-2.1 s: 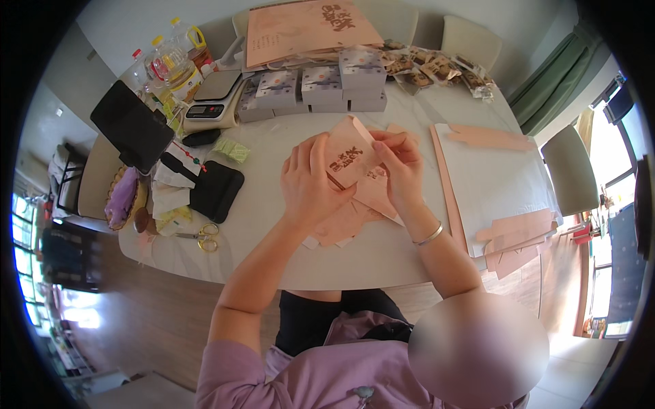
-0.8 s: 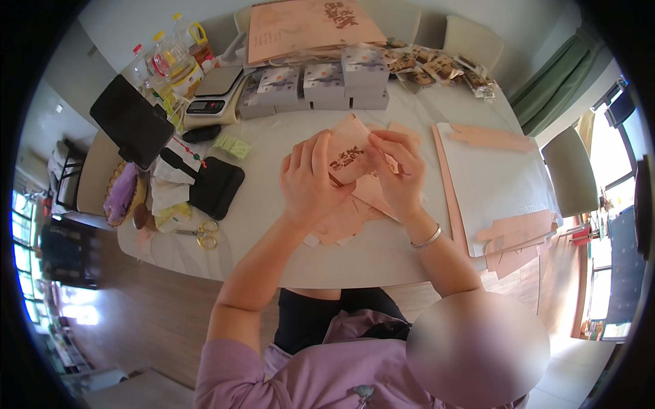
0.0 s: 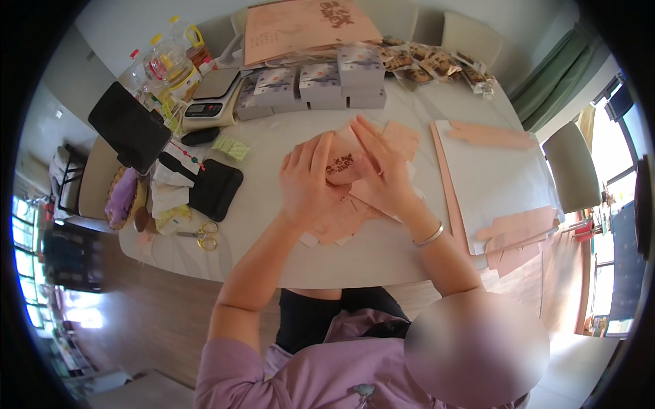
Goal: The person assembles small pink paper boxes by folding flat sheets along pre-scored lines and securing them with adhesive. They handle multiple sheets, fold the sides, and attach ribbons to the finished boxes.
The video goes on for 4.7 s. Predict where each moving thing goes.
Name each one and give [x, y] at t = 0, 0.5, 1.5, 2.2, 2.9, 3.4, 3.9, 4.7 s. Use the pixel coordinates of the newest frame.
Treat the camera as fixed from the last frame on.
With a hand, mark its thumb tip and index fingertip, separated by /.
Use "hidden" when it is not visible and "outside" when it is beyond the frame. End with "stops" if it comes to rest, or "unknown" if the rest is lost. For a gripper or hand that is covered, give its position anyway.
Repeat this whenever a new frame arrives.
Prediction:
small pink printed paper box: [344, 157] [339, 141] [343, 146] [343, 153] [350, 167] [365, 187] [369, 197] [360, 210]
left hand: [342, 170]/[334, 134] [316, 147]/[334, 129] [330, 144]/[336, 140] [310, 128]/[338, 140] [336, 147]/[345, 149] [344, 154]/[354, 160] [339, 154]/[345, 141] [340, 161]/[348, 159]
right hand: [357, 157]/[359, 123] [354, 167]/[350, 145] [361, 153]/[360, 129] [359, 172]/[356, 132] [373, 144]/[361, 141] [376, 149]/[370, 160] [373, 153]/[363, 143] [374, 159]/[362, 156]

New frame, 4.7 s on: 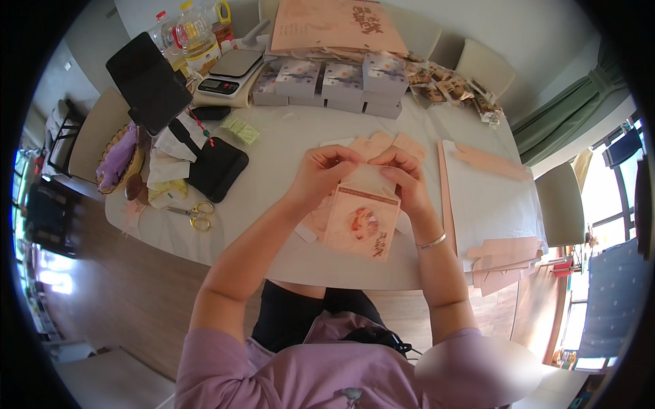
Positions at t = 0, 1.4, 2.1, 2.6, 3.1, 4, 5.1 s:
small pink printed paper box: [363, 213] [360, 156] [356, 161] stops
left hand: [351, 162]/[359, 162] [361, 184]/[351, 138] [362, 184]/[352, 137] [360, 181]/[342, 124] [359, 179]/[351, 127] [355, 174]/[352, 131] [346, 194]/[347, 129]
right hand: [384, 166]/[373, 161] [389, 151]/[383, 144] [361, 170]/[368, 133] [375, 158]/[369, 138] [375, 158]/[379, 158] [359, 168]/[363, 147] [364, 188]/[378, 130]

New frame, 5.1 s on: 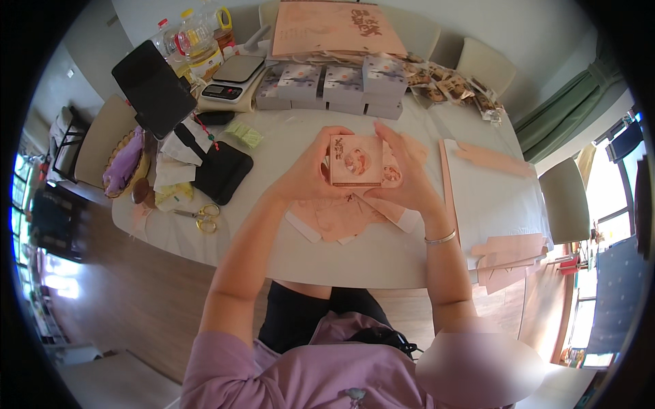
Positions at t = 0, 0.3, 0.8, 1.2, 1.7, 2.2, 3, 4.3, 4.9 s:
small pink printed paper box: [355, 160] [361, 161] [366, 141] [354, 152] [360, 151] [357, 150] [338, 60] [345, 66] [345, 66]
flat pink printed box blank: [389, 178] [389, 178] [389, 178] [389, 178] [389, 178] [389, 178] [389, 178] [387, 173] [377, 146]
left hand: [350, 195]/[349, 130] [347, 194]/[351, 131] [356, 180]/[345, 117] [352, 178]/[352, 118] [352, 174]/[348, 117] [354, 174]/[338, 114] [338, 134]/[324, 107] [352, 181]/[345, 146] [334, 138]/[337, 139]
right hand: [367, 188]/[378, 130] [369, 191]/[376, 134] [367, 181]/[382, 126] [365, 185]/[379, 125] [370, 182]/[382, 127] [364, 182]/[379, 130] [353, 82]/[369, 41] [407, 164]/[412, 166] [407, 147]/[399, 158]

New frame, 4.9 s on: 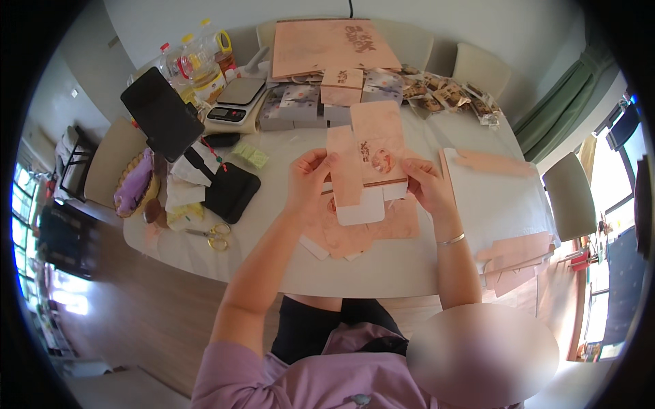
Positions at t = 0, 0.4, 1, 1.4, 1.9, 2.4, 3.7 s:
flat pink printed box blank: [370, 162] [369, 156] [367, 150] [369, 147] [366, 150] [357, 154] [367, 183]
left hand: [335, 155]/[338, 156] [335, 157]/[337, 153] [336, 157]/[337, 151] [354, 173]/[335, 150] [375, 193]/[346, 154] [370, 191]/[329, 153] [357, 171]/[361, 176]
right hand: [405, 159]/[399, 170] [401, 157]/[393, 154] [393, 164]/[400, 139] [390, 170]/[405, 140] [386, 176]/[398, 145] [383, 182]/[384, 153] [392, 167]/[387, 174]

